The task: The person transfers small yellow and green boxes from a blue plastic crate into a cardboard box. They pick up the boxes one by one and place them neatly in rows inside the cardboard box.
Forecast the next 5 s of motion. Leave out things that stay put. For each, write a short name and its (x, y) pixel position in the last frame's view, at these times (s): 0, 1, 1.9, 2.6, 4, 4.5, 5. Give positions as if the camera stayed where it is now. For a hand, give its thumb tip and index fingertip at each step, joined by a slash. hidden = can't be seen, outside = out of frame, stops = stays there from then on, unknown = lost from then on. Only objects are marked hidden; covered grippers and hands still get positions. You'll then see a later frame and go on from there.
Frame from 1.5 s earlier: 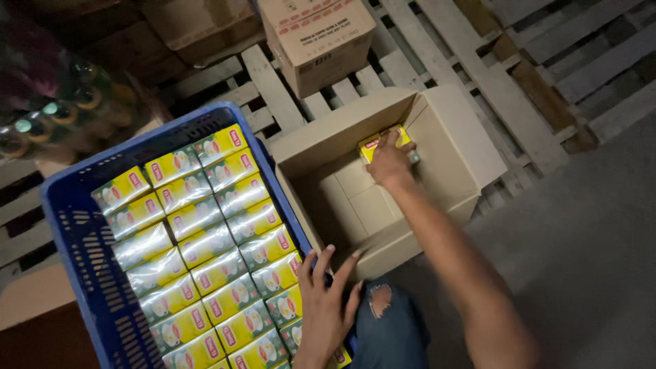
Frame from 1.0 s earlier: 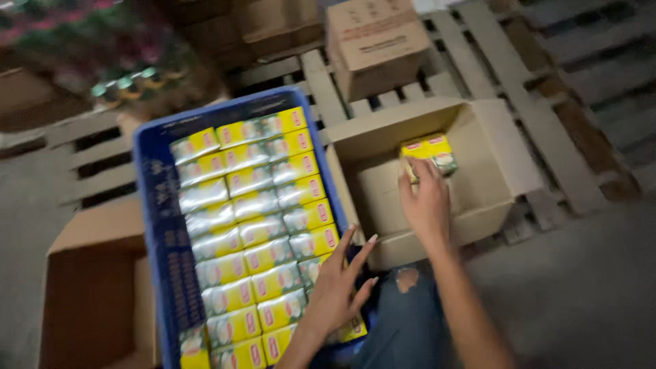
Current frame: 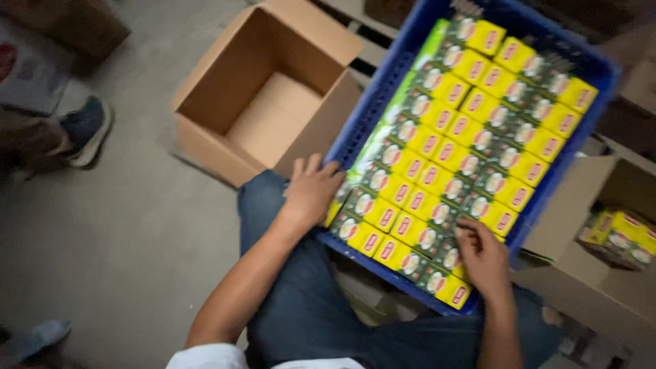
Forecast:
yellow and green tea box: (336, 207) (333, 201) (499, 224) (644, 220) (572, 204) (568, 203) (594, 217)
left hand: (326, 204)/(343, 179) (358, 215)/(348, 171) (478, 229)/(468, 189) (588, 297)/(613, 282) (575, 296)/(602, 280) (574, 299)/(603, 280) (580, 305)/(616, 281)
right hand: (459, 233)/(459, 223) (462, 231)/(459, 224) (492, 247)/(495, 222) (620, 222)/outside (542, 207)/(558, 214) (545, 220)/(544, 213) (605, 245)/(607, 236)

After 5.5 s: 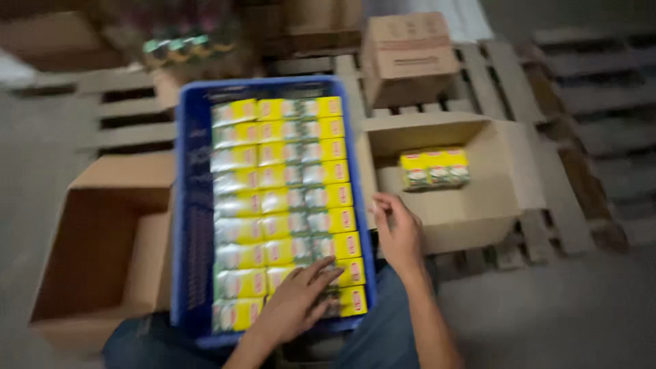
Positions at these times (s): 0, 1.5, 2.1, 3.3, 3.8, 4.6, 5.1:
yellow and green tea box: (238, 314) (230, 328) (212, 317) (421, 170) (399, 166) (394, 169) (392, 172)
left hand: (332, 300)/(343, 270) (238, 330)/(210, 310) (211, 316)/(196, 283) (388, 262)/(404, 224) (387, 254)/(403, 222) stops
right hand: (377, 207)/(373, 197) (318, 266)/(315, 260) (317, 269)/(313, 263) (412, 179)/(428, 146) (393, 174)/(400, 154) (383, 190)/(396, 172) (399, 181)/(394, 168)

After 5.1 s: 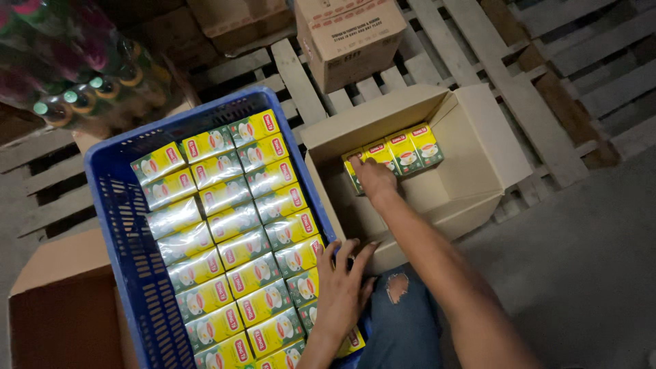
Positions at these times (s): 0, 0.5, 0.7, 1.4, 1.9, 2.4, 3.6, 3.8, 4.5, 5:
yellow and green tea box: (224, 355) (224, 355) (224, 355) (224, 355) (218, 366) (227, 354) (269, 334) (331, 283) (361, 184) (338, 174)
left hand: (369, 279)/(373, 245) (371, 279)/(374, 245) (369, 278)/(373, 246) (338, 337)/(344, 295) outside/(194, 362) outside/(200, 361) outside/(254, 347) (340, 341)/(339, 325) (364, 268)/(359, 246) (369, 270)/(360, 244)
right hand: (368, 175)/(359, 162) (369, 175)/(360, 162) (362, 198)/(360, 164) (335, 218)/(340, 224) (321, 312)/(320, 303) (319, 298)/(325, 289) (325, 315)/(310, 300) (358, 297)/(348, 274) (355, 201)/(370, 160) (348, 204)/(328, 163)

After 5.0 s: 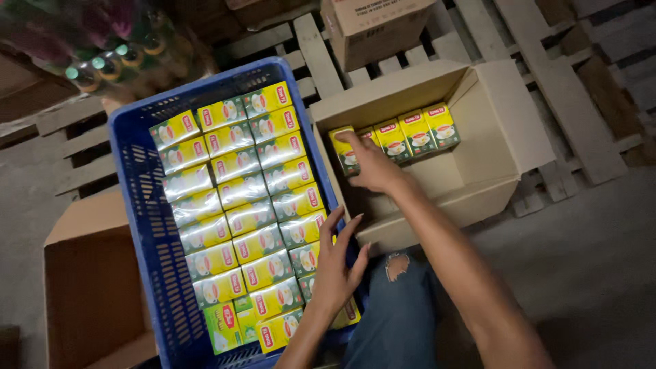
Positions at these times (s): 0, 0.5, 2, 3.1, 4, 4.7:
left hand: (367, 246)/(360, 219) (368, 247)/(362, 218) (365, 249)/(359, 219) (367, 247)/(363, 218) (368, 249)/(364, 217) (235, 300)/(237, 269)
right hand: (355, 181)/(337, 138) (361, 165)/(348, 158) (352, 162)/(345, 145) (381, 154)/(390, 135) (397, 149)/(428, 117) (329, 207)/(324, 191)

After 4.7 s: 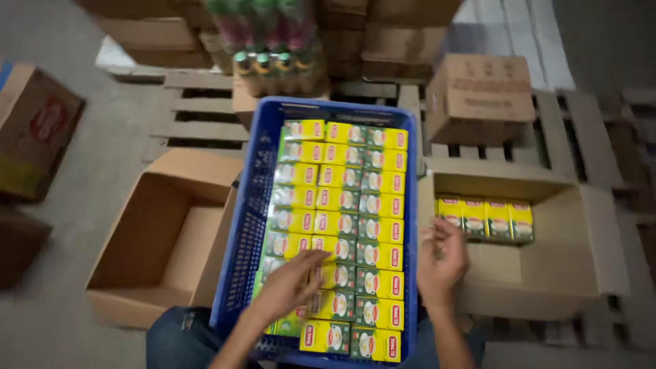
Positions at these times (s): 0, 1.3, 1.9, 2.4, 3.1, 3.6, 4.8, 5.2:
yellow and green tea box: (304, 130) (315, 125) (313, 124) (402, 232) (502, 258) (528, 259) (511, 268) (514, 265)
left hand: (322, 280)/(332, 255) (307, 120)/(311, 118) (325, 142)/(308, 113) (400, 252)/(399, 214) (489, 280)/(504, 231) (478, 293)/(491, 255) (480, 289)/(486, 261) (479, 289)/(484, 263)
right hand: (434, 236)/(435, 222) (367, 240)/(369, 231) (367, 239)/(365, 233) (433, 256)/(444, 233) (490, 280)/(505, 244) (525, 261)/(527, 235) (507, 276)/(517, 266) (513, 271)/(522, 255)

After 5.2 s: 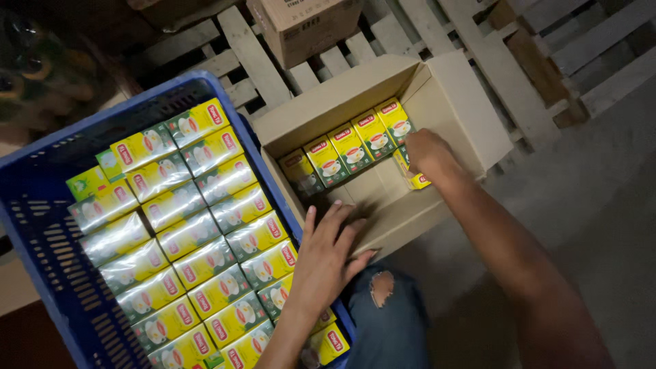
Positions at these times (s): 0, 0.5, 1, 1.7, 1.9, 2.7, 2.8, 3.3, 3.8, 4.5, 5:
yellow and green tea box: (182, 351) (182, 351) (184, 352) (187, 353) (186, 353) outside outside outside (345, 309) (393, 184) (397, 178)
left hand: (372, 253)/(364, 223) (355, 274)/(340, 236) (213, 333)/(183, 308) (190, 354)/(156, 343) (189, 355)/(147, 356) outside/(152, 365) outside outside/(201, 366) (342, 299)/(307, 232) (370, 267)/(357, 231) (367, 269)/(360, 237)
right hand: (413, 176)/(415, 154) (343, 198)/(333, 188) (267, 312)/(262, 301) (254, 306)/(253, 296) (256, 304)/(254, 293) (255, 309)/(255, 295) (257, 311)/(256, 298) (266, 340)/(257, 324) (360, 315)/(349, 243) (390, 190)/(379, 158) (388, 181)/(395, 147)

